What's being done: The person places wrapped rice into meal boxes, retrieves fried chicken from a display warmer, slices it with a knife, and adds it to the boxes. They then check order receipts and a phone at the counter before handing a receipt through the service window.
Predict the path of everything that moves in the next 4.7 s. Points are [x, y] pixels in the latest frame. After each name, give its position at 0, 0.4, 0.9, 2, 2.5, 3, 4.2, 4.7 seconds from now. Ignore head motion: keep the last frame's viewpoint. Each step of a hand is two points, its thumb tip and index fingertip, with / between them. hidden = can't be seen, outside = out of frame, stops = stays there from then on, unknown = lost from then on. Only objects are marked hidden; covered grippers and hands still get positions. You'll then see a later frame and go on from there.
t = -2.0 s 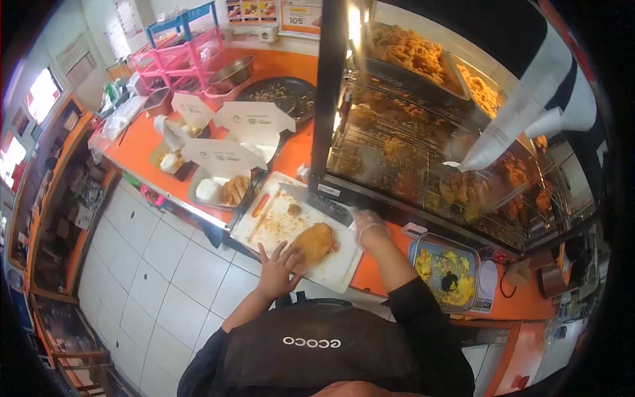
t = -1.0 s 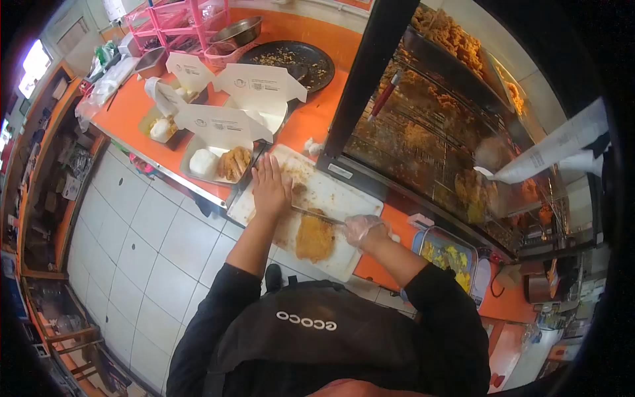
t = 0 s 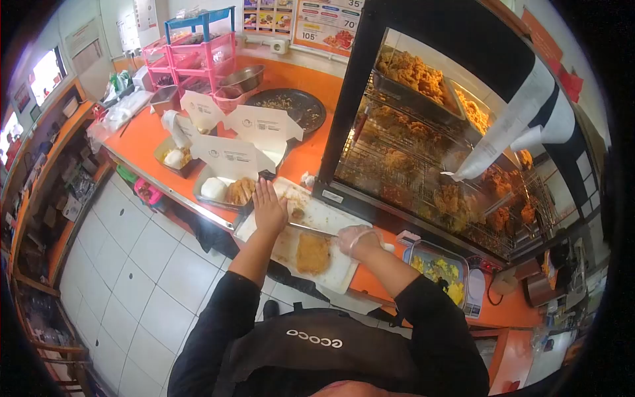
white-handled knife: [316, 230] [316, 231] [314, 238] [320, 252] [311, 253] [307, 259] [314, 220] [334, 220]
breaded chicken cutlet: [313, 252] [313, 252] [313, 252] [313, 252] [313, 252] [313, 252] [313, 252] [293, 239]
left hand: [284, 199]/[267, 182] [284, 205]/[269, 188] [283, 210]/[268, 191] [294, 210]/[281, 188] [289, 215]/[279, 194] unknown
right hand: [337, 240]/[346, 241] [338, 239]/[347, 240] [346, 247]/[348, 249] [349, 267]/[350, 271] [327, 262]/[335, 268] [330, 273]/[334, 277] [331, 244]/[343, 246] [291, 261]/[295, 216]

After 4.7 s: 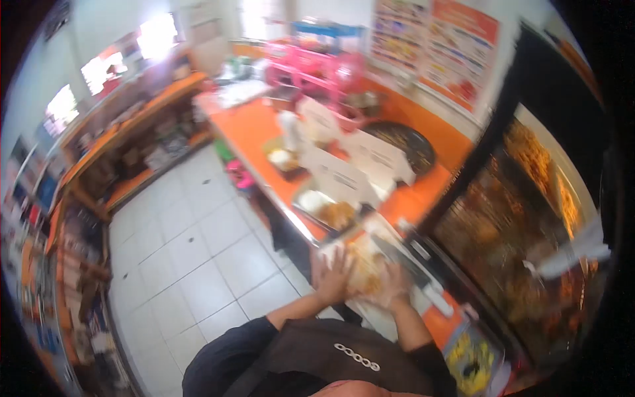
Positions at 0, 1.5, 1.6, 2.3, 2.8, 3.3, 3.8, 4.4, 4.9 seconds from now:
breaded chicken cutlet: [370, 278] [387, 166] [380, 170] [382, 186] stops
katsu meal box with rice and chicken: [327, 204] [324, 199] [324, 199] [341, 212] stops
sliding glass warmer door: [554, 302] [554, 302] [554, 302] [554, 302] [554, 302] [559, 308] [565, 324] hidden hidden
left hand: [361, 291]/[354, 254] [341, 228]/[335, 199] [341, 229]/[335, 200] [404, 316]/[406, 313] [429, 346]/[452, 313] [366, 285]/[349, 258] [323, 278]/[330, 280] [341, 291]/[356, 298] [348, 301]/[369, 314]
right hand: [361, 297]/[381, 258] [379, 174]/[393, 153] [378, 173]/[394, 158] [413, 337]/[406, 326] [486, 369]/[486, 350] [542, 331]/[548, 315] [549, 346]/[556, 333] unknown

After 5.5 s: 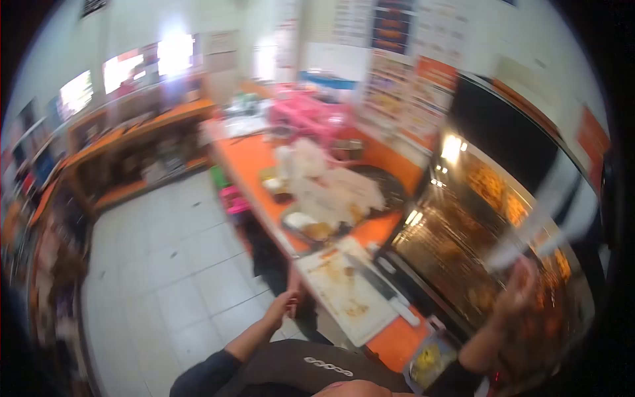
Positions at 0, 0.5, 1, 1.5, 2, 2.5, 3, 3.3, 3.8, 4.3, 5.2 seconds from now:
curled receipt: [575, 218] [575, 218] [538, 271] [479, 328] [456, 330] [447, 318] [496, 309] [546, 267] [578, 235] stops
short torn receipt: hidden hidden hidden hidden hidden [485, 359] [502, 367] [491, 361] outside outside [464, 381]
left hand: [291, 294]/[299, 295] [337, 272]/[337, 260] [522, 274]/[549, 256] [476, 314]/[492, 308] [470, 322]/[466, 323] [468, 308]/[465, 312] [492, 287]/[488, 279] [566, 227]/[567, 225] [588, 206]/[592, 199] [587, 218]/[600, 205] [581, 226]/[591, 196]
right hand: [519, 269]/[522, 260] [571, 253]/[592, 239] [533, 280]/[536, 270] [489, 340]/[490, 334] [472, 329]/[473, 328] [487, 339]/[489, 329] [518, 347]/[514, 344] [509, 348]/[514, 338] outside/[461, 393] outside/[455, 392] [452, 387]/[483, 380]

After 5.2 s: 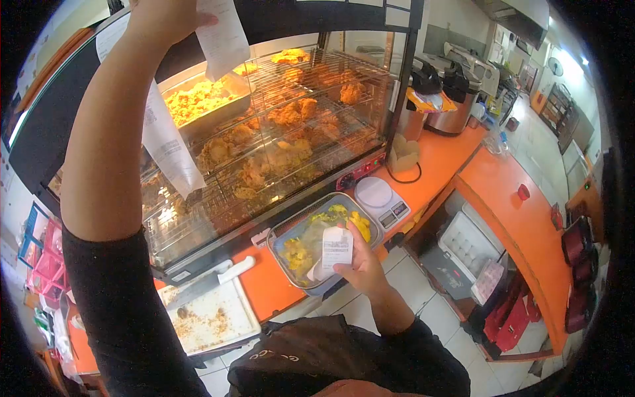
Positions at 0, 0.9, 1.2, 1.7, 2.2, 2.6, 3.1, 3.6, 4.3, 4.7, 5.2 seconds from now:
curled receipt: [223, 38] [215, 33] [198, 18] [198, 18] [196, 21] [200, 33] [202, 36] [203, 37] [215, 28] [220, 29] [199, 20]
short torn receipt: [335, 250] [329, 254] [334, 256] [322, 256] [313, 252] [322, 249] [317, 250] [317, 252] [314, 254] [316, 256] [319, 257]
left hand: [213, 23]/outside outside [169, 10]/outside [142, 77]/[97, 69] outside [195, 21]/outside [198, 30]/outside [199, 45]/outside outside outside outside
right hand: [336, 267]/[350, 222] [331, 269]/[340, 226] [335, 271]/[346, 226] [325, 272]/[332, 222] [315, 269]/[319, 221] [325, 266]/[331, 219] [320, 267]/[324, 222] [321, 268]/[324, 224] [318, 272]/[318, 226] unknown

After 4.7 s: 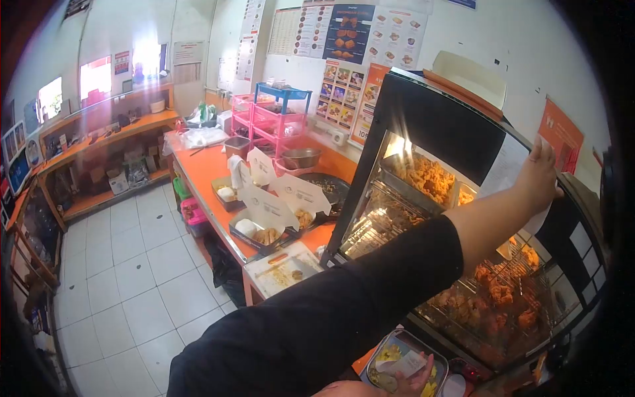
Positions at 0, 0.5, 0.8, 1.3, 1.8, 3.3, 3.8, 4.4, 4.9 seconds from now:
curled receipt: [538, 213] [540, 201] [541, 192] [541, 192] [541, 192] hidden hidden hidden hidden
short torn receipt: [412, 371] [413, 373] [413, 375] [416, 336] [335, 285] [146, 220] [156, 170] [157, 151] [151, 150]
receipt with dark printed header: [237, 172] [237, 172] [237, 172] [237, 172] [237, 172] [219, 156] [187, 155] [165, 160] [159, 160]
left hand: [559, 196]/[550, 162] [569, 200]/[553, 162] [519, 299]/[538, 242] [419, 340]/[421, 335] [336, 287]/[339, 272] [148, 212]/[150, 212] [162, 169]/[167, 171] [158, 153]/[168, 148] [152, 153]/[162, 147]

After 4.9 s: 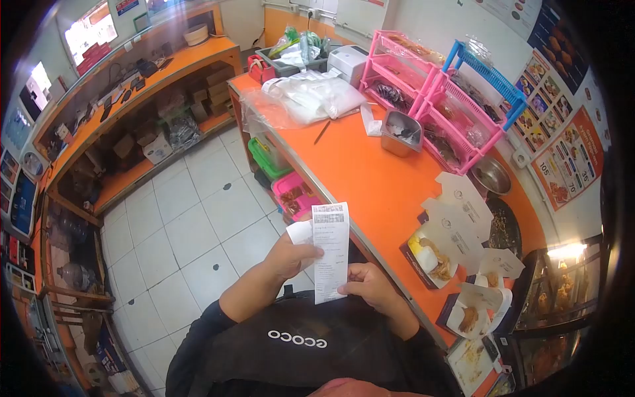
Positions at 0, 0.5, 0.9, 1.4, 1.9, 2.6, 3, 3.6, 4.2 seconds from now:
short torn receipt: [300, 232] [286, 236] [258, 234] [173, 274] [163, 182] [138, 114] [144, 69] [140, 66] [148, 66]
receipt with dark printed header: [330, 252] [319, 255] [293, 249] [216, 227] [191, 147] [161, 93] [160, 78] [150, 67] [142, 58]
left hand: [319, 255]/[329, 216] [307, 258]/[314, 211] [281, 249]/[283, 209] [170, 261]/[176, 254] [161, 169]/[168, 174] [132, 109]/[142, 109] [138, 68]/[147, 65] [133, 63]/[140, 60] [121, 94]/[121, 95]
right hand: [340, 291]/[333, 283] [331, 293]/[324, 286] [313, 280]/[306, 273] [228, 229]/[228, 228] [195, 147]/[195, 146] [165, 95]/[164, 93] [162, 81]/[162, 81] [145, 69]/[145, 70] [150, 61]/[150, 63]

